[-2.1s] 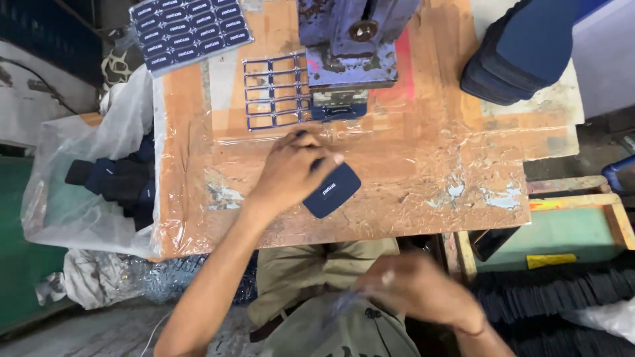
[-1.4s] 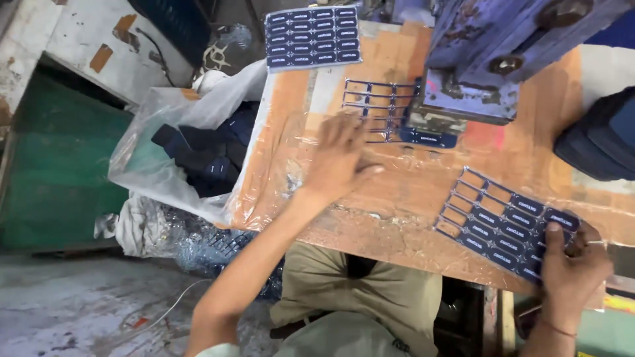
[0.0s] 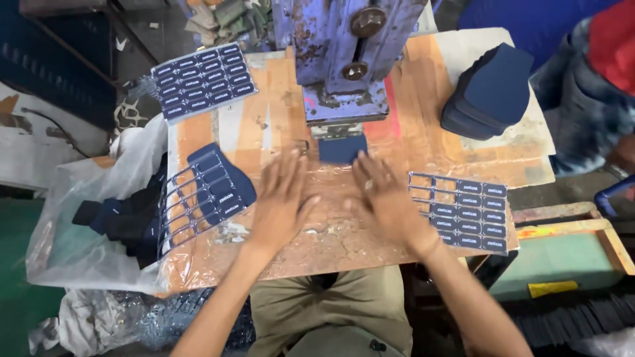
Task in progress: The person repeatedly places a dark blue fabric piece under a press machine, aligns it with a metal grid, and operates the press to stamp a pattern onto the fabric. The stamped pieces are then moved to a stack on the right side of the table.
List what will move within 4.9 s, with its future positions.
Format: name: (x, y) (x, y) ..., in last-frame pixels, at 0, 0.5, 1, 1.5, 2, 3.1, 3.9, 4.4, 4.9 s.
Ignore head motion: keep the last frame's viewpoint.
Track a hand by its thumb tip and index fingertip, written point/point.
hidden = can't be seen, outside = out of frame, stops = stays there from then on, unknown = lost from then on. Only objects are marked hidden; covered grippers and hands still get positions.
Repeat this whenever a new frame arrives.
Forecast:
partly used navy label sheet: (458, 211) (458, 211) (466, 225) (344, 140) (345, 137) (347, 137) (347, 137) (347, 137) (330, 137)
nearly empty label sheet grid: (201, 202) (201, 202) (201, 202) (201, 202) (201, 202) (195, 225) (276, 326) (439, 203) (438, 197)
dark blue fabric piece: (221, 180) (221, 180) (221, 180) (221, 180) (221, 180) (232, 207) (306, 207) (287, 205) hidden
dark blue fabric piece: (341, 147) (336, 140) (334, 144) (334, 144) (334, 144) (334, 144) (334, 144) (334, 144) (320, 142)
left hand: (319, 197)/(301, 158) (329, 184)/(321, 154) (327, 187)/(317, 158) (332, 195)/(317, 160) (332, 188)/(318, 152) (235, 198)/(217, 174) (295, 325)/(292, 312) (316, 240)/(324, 219) (320, 151)/(280, 115)
right hand: (347, 203)/(357, 163) (348, 193)/(348, 165) (496, 229)/(501, 216) (381, 147)/(383, 130) (381, 146)/(384, 130) (398, 206)/(399, 193) (331, 230)/(324, 207) (484, 190)/(482, 184) (488, 182)/(492, 174)

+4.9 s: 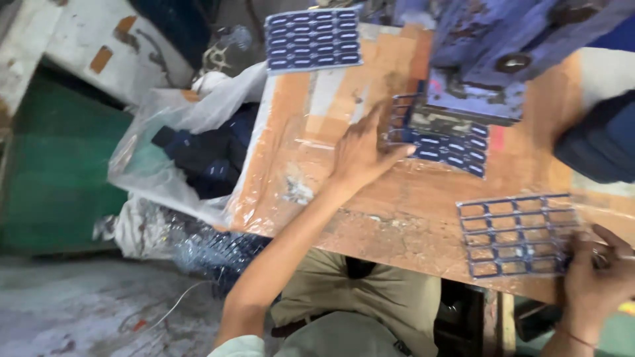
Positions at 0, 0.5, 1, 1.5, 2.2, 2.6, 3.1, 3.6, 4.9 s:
partly used navy label sheet: (440, 137) (352, 154) (284, 174) (276, 165) stops
dark blue fabric piece: (429, 139) (342, 125) (267, 147) (264, 142) stops
dark blue fabric piece: (610, 134) (610, 134) (610, 134) (432, 139) (424, 138) stops
left hand: (414, 148)/(386, 97) (335, 159)/(309, 112) (269, 176)/(244, 139) (402, 180)/(404, 141) (410, 173)/(412, 142) (406, 172)/(407, 141) (404, 174)/(407, 141) (411, 176)/(412, 145) (409, 178)/(410, 150)
right hand: (587, 239)/(595, 232) (628, 209)/outside outside (425, 186)/(443, 150) outside (594, 170)/(568, 161) (444, 229)/(444, 206) (424, 225)/(428, 223) (494, 241)/(504, 233)

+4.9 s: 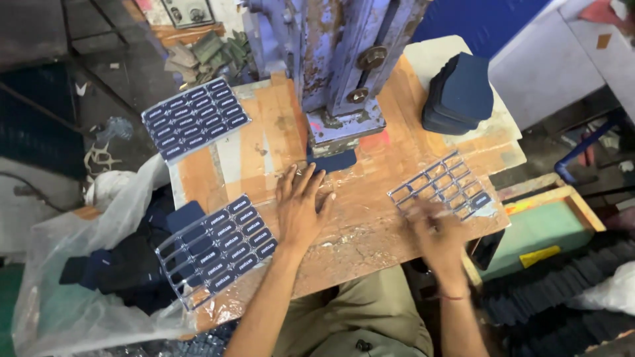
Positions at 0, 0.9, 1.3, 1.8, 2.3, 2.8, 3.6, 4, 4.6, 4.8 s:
partly used navy label sheet: (216, 251) (216, 251) (216, 251) (216, 251) (216, 251) (216, 251) (216, 251) (186, 280) (340, 239) (346, 277)
nearly empty label sheet grid: (440, 192) (255, 183) (295, 162) (292, 162) (292, 164) (290, 157) stops
dark blue fabric piece: (192, 234) (192, 234) (192, 234) (192, 234) (192, 234) (192, 234) (192, 234) (144, 267) (330, 229) (327, 226)
left hand: (332, 195)/(321, 172) (339, 203)/(318, 176) (339, 204)/(317, 169) (335, 193)/(318, 170) (331, 193)/(311, 165) (331, 193)/(313, 165) (330, 209)/(316, 176) (177, 286)/(147, 281) (323, 204)/(319, 205) (329, 205)/(327, 212)
right hand: (416, 211)/(419, 200) (306, 174)/(290, 160) (347, 144)/(348, 135) (333, 154)/(345, 155) (348, 178)/(351, 167) (339, 187)/(343, 158) (362, 204)/(360, 178) (378, 237)/(377, 203) (363, 202)/(354, 191) (373, 292)/(370, 284)

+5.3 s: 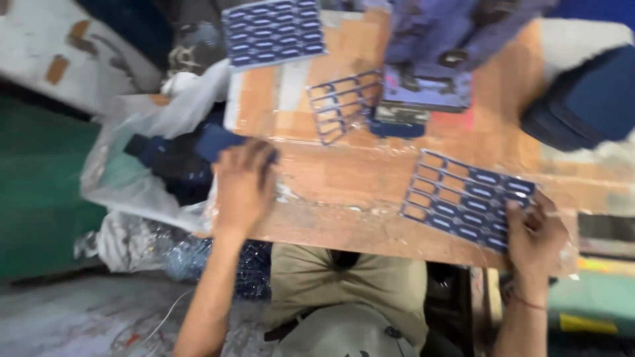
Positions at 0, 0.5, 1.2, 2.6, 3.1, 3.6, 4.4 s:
partly used navy label sheet: (468, 201) (510, 207) (510, 218) (537, 247) (401, 123) (412, 108) (410, 104)
nearly empty label sheet grid: (352, 105) (353, 89) (245, 152) (253, 157) stops
dark blue fabric piece: (397, 126) (397, 126) (287, 157) stops
dark blue fabric piece: (600, 94) (600, 94) (621, 89) (393, 127) stops
left hand: (272, 172)/(273, 147) (370, 129)/(375, 96) (236, 186)/(248, 162) (384, 176)/(377, 136) (380, 177)/(371, 139) (383, 172)/(376, 133) (383, 173)/(377, 134)
right hand: (504, 205)/(517, 194) (551, 208)/(567, 205) outside (576, 257)/(578, 255) (442, 140)/(446, 123) (448, 127)/(452, 113) (447, 125)/(450, 110)

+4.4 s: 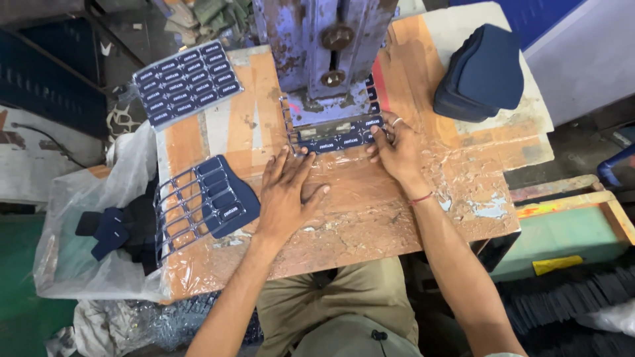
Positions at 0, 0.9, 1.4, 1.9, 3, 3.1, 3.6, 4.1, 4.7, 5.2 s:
partly used navy label sheet: (333, 119) (335, 124) (335, 124) (335, 124) (335, 124) (333, 123) (216, 192) (199, 199) stops
nearly empty label sheet grid: (200, 205) (276, 245) (366, 276) hidden hidden hidden hidden hidden hidden hidden
full navy label sheet: hidden hidden hidden hidden (459, 196) (459, 196) (459, 196) (459, 196) (507, 217) (365, 155)
dark blue fabric piece: (227, 196) (287, 205) (289, 205) (107, 216) hidden hidden hidden hidden hidden hidden
dark blue fabric piece: (325, 141) (325, 141) (325, 141) (325, 141) (325, 141) (319, 137) (196, 188) (181, 192) stops
dark blue fabric piece: (491, 66) (491, 66) (491, 66) (491, 66) (491, 66) (491, 66) (355, 183) (332, 139) (320, 138) (320, 138)
left hand: (326, 188)/(310, 154) (290, 202)/(286, 192) (312, 205)/(300, 183) (183, 183)/(166, 165) (314, 132)/(277, 94) (327, 140)/(302, 103) (216, 211)/(170, 172) (323, 182)/(314, 151) (326, 181)/(313, 150) (309, 171)/(309, 148)
right hand: (373, 128)/(372, 114) (300, 206)/(298, 187) (400, 298)/(399, 291) (375, 226)/(375, 216) (490, 173)/(537, 138) (489, 132)/(521, 96) (377, 229)/(375, 210) (337, 181)/(341, 150) (532, 221)/(536, 215) (393, 152)/(397, 144)

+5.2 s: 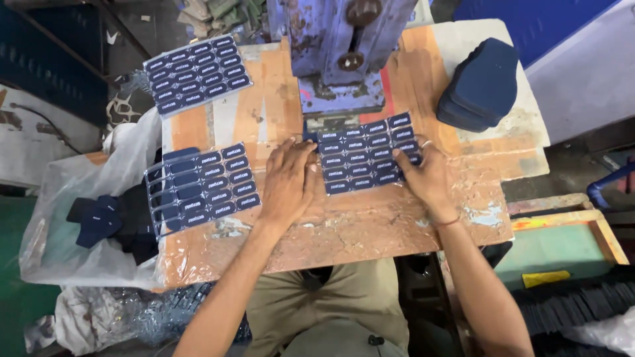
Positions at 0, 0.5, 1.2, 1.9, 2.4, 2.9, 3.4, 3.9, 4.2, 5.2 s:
partly used navy label sheet: (201, 188) (201, 188) (201, 188) (313, 199) (311, 296) (414, 186) (430, 190) (430, 190) (430, 190) (496, 210)
full navy label sheet: (369, 154) (368, 151) (370, 149) (368, 144) (368, 144) (368, 144) (357, 146) (271, 208) (218, 203) (218, 203)
dark blue fabric piece: (184, 181) (184, 181) (184, 181) (288, 192) (312, 197) (148, 187) hidden hidden hidden hidden
dark blue fabric piece: (325, 137) (325, 137) (325, 137) (325, 137) (325, 137) (325, 137) (326, 131) (209, 174) (167, 175) (167, 175)
dark blue fabric piece: (486, 77) (486, 77) (486, 77) (486, 77) (486, 77) (486, 77) (486, 77) (489, 61) (337, 174) (330, 137)
left hand: (313, 167)/(314, 144) (330, 176)/(316, 144) (325, 185)/(312, 146) (296, 218)/(265, 188) (317, 160)/(320, 181) (189, 185)/(181, 168) (331, 134)/(321, 122) (219, 205)/(206, 189) (218, 190)/(169, 157) (328, 178)/(318, 147)
right hand: (396, 152)/(400, 146) (397, 147)/(403, 140) (403, 155)/(410, 137) (340, 211)/(337, 197) (362, 306)/(344, 309) (446, 183)/(456, 174) (468, 165)/(495, 142) (492, 102)/(499, 92) (343, 241)/(351, 201) (529, 221)/(529, 217)

